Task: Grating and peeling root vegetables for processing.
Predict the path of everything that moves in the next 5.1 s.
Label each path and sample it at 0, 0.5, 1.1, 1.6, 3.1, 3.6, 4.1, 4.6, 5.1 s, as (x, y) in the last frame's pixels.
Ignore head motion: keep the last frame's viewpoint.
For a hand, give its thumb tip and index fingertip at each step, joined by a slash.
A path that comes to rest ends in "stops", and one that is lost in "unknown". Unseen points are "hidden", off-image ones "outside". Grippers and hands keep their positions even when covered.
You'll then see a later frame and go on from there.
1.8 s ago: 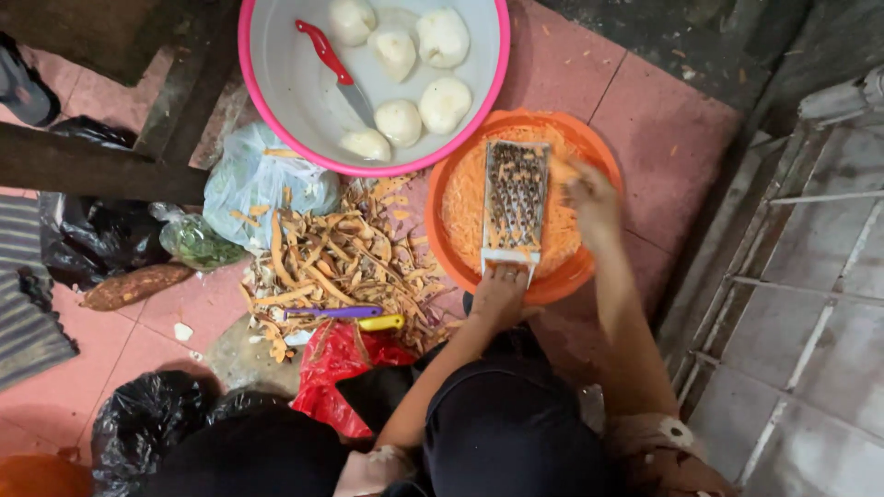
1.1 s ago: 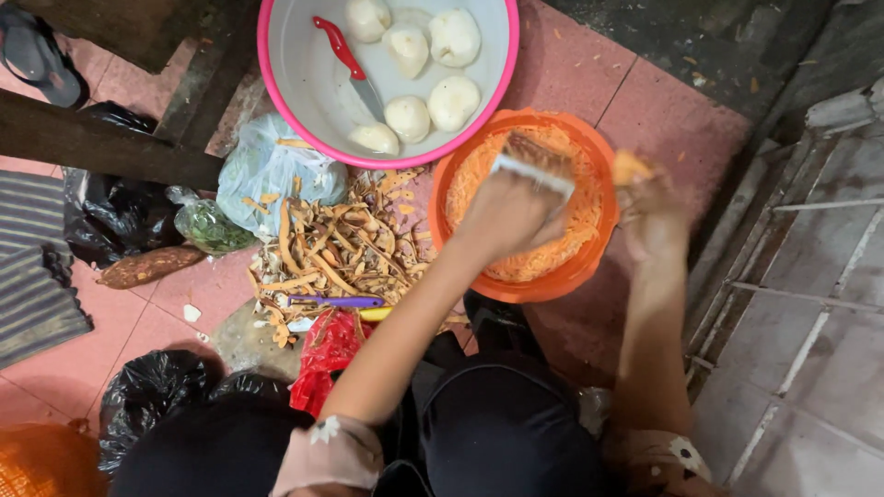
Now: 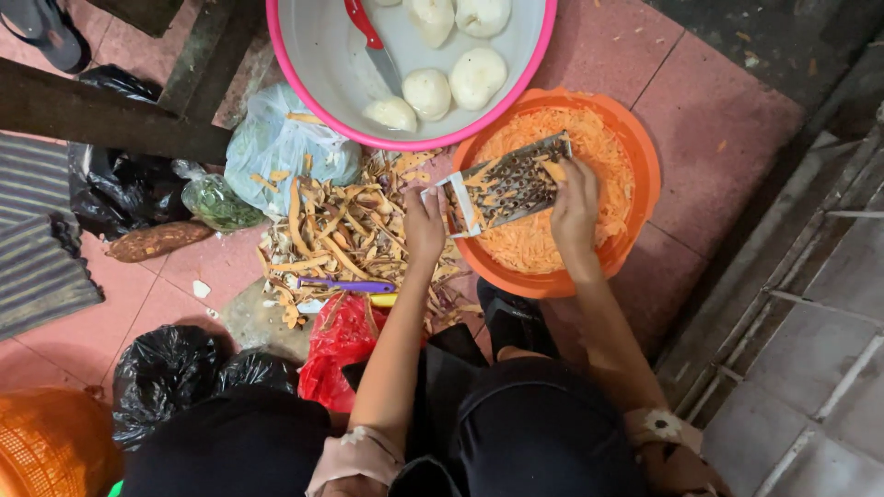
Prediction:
metal box grater: (504, 188) (511, 183) (513, 185) (511, 195) (508, 205) (516, 198) (507, 208) (509, 203) (522, 191)
peeled orange sweet potato piece: (554, 170) (487, 208) (517, 206) (559, 191) (552, 167) (496, 191) (537, 183) (547, 192) (484, 228)
left hand: (433, 187)/(426, 188) (433, 186)/(428, 197) (435, 194)/(429, 198) (436, 200)/(425, 198) (441, 215)/(435, 221) (439, 211)/(437, 224) (437, 213)/(435, 225) (438, 211)/(436, 222) (441, 207)/(438, 217)
right hand: (563, 178)/(561, 155) (500, 211)/(490, 195) (532, 205)/(524, 181) (568, 199)/(563, 185) (560, 171)/(553, 163) (510, 188)/(513, 183) (549, 176)/(544, 176) (541, 192)/(538, 187) (498, 237)/(482, 232)

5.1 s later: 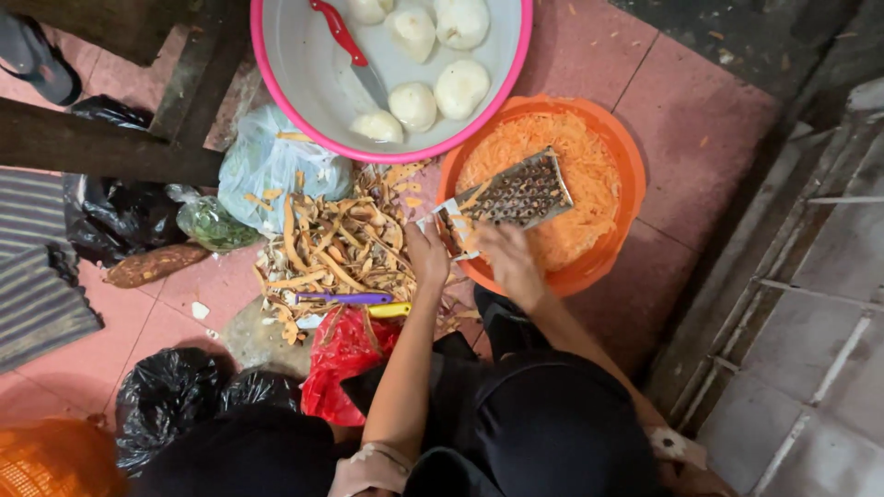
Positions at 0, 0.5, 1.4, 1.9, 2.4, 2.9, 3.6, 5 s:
metal box grater: (507, 197) (504, 202) (504, 203) (511, 201) (502, 205) (505, 199) (514, 217) (526, 204)
peeled orange sweet potato piece: (471, 236) (500, 224) (488, 236) (483, 241) (523, 213) (492, 229) (563, 196) (542, 212)
left hand: (429, 218)/(427, 229) (427, 218)/(416, 216) (424, 219)/(424, 232) (431, 213)/(420, 210) (428, 217)/(421, 219) (430, 214)/(420, 214) (466, 267)/(459, 274) (530, 290)/(521, 284)
right hand: (486, 244)/(470, 241) (518, 230)/(503, 220) (497, 242)/(489, 237) (496, 247)/(482, 238) (541, 217)/(520, 208) (507, 235)/(493, 230) (568, 195)/(563, 191) (546, 222)/(536, 208)

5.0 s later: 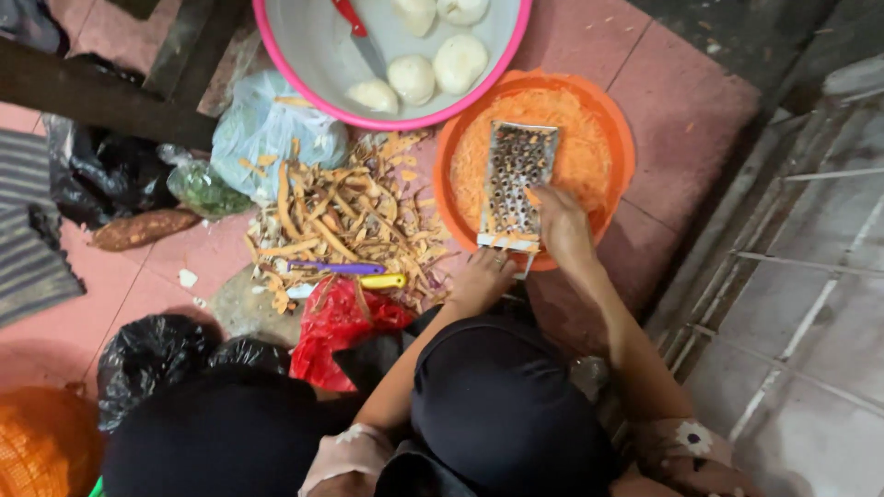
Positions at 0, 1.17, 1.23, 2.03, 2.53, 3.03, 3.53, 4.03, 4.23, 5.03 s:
metal box grater: (518, 188) (522, 203) (520, 207) (518, 204) (519, 205) (518, 244) (509, 215) stops
peeled orange sweet potato piece: (533, 195) (520, 191) (519, 181) (514, 219) (505, 236) (516, 271) (506, 169) (497, 174) (491, 220) (496, 160)
left hand: (519, 273)/(510, 267) (532, 290)/(529, 282) (534, 290)/(531, 279) (524, 279)/(528, 272) (501, 273)/(506, 261) (527, 285)/(525, 281) (520, 286)/(518, 276) (521, 290)/(518, 276) (519, 295)/(514, 287) (520, 294)/(515, 278)
right hand: (537, 205)/(528, 190) (519, 205)/(517, 195) (517, 197)/(515, 189) (527, 205)/(520, 217) (506, 232)/(509, 247) (531, 267)/(531, 270) (525, 162)/(525, 188) (491, 178)/(497, 173) (497, 210)/(495, 214) (491, 169)/(494, 165)

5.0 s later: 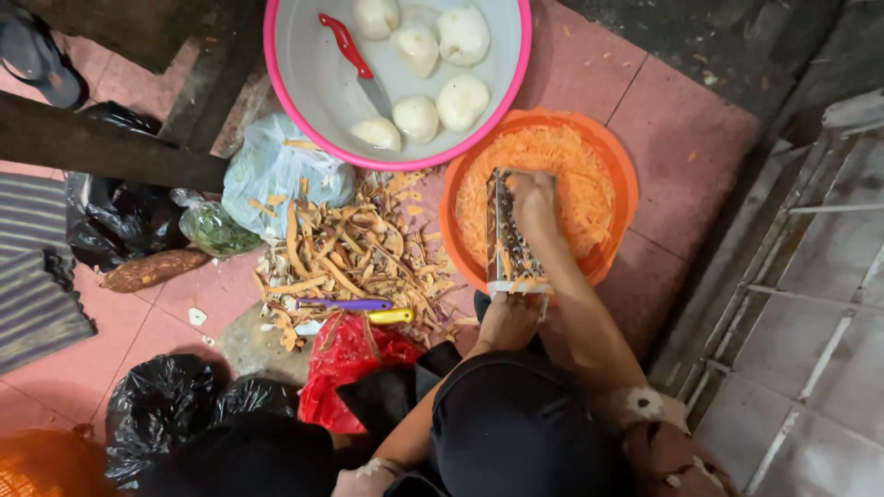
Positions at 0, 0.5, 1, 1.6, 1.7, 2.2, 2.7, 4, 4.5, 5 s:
peeled orange sweet potato piece: (511, 182) (532, 223) (528, 213) (526, 223) (526, 205) (522, 219) (520, 200) hidden hidden hidden
right hand: (507, 191)/(510, 187) (528, 233)/(526, 217) (527, 224)/(524, 206) (525, 226)/(522, 215) (524, 214)/(520, 203) (518, 221)/(520, 221) (523, 208)/(515, 202) (512, 199)/(510, 192) (515, 201)/(519, 199) (516, 196)/(524, 198)

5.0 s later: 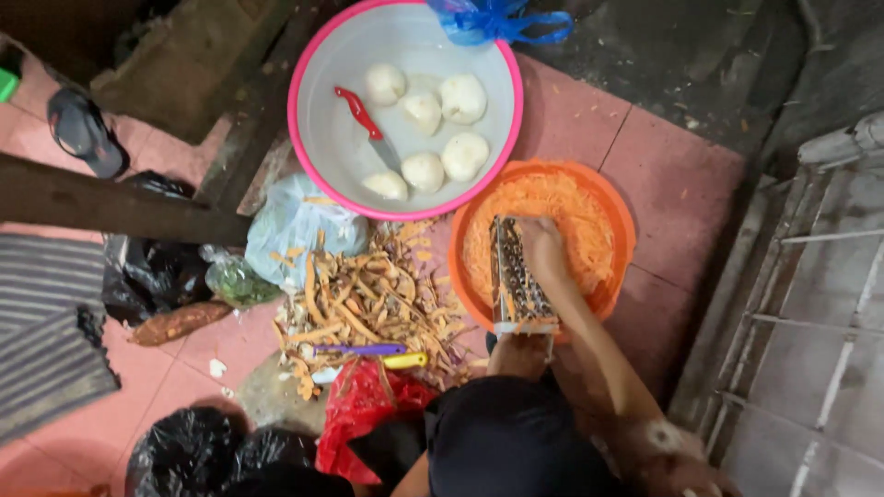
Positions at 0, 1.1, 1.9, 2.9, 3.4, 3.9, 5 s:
metal box grater: (522, 273) (511, 263) (510, 266) (525, 273) (519, 271) (514, 265) (502, 266)
left hand: (549, 352)/(540, 342) (539, 336)/(536, 329) (548, 339)/(543, 328) (565, 339)/(563, 333) (549, 339)/(546, 334) (548, 336)/(545, 327) (548, 322)/(546, 313)
right hand: (514, 231)/(521, 233) (513, 224)/(508, 215) (526, 231)/(523, 226) (535, 230)/(531, 235) (524, 236)/(521, 242) (530, 226)/(527, 220) (537, 207)/(532, 208)

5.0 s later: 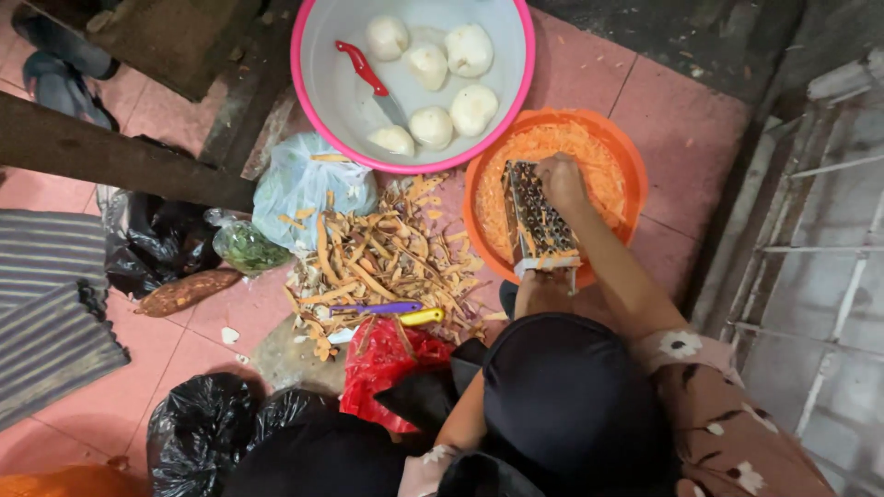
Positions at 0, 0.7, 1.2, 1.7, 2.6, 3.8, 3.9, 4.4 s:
metal box grater: (540, 218) (517, 212) (521, 207) (512, 209) (527, 208) (543, 190) stops
black plastic bag of sweet potatoes: (157, 235) (157, 235) (157, 235) (157, 235) (157, 235) (125, 252) (135, 224) (136, 198)
left hand: (569, 280)/(566, 272) (538, 268)/(539, 261) (540, 268)/(542, 263) (529, 261)/(536, 266) (552, 261)/(556, 249) (167, 291)/(166, 298) (141, 299)/(145, 306) (178, 222)/(174, 231)
right hand: (546, 170)/(541, 171) (530, 154)/(526, 155) (533, 161)/(528, 162) (528, 159)/(525, 157) (531, 159)/(528, 161) (411, 225)/(402, 227) (406, 244)/(402, 244) (369, 262)/(368, 262)

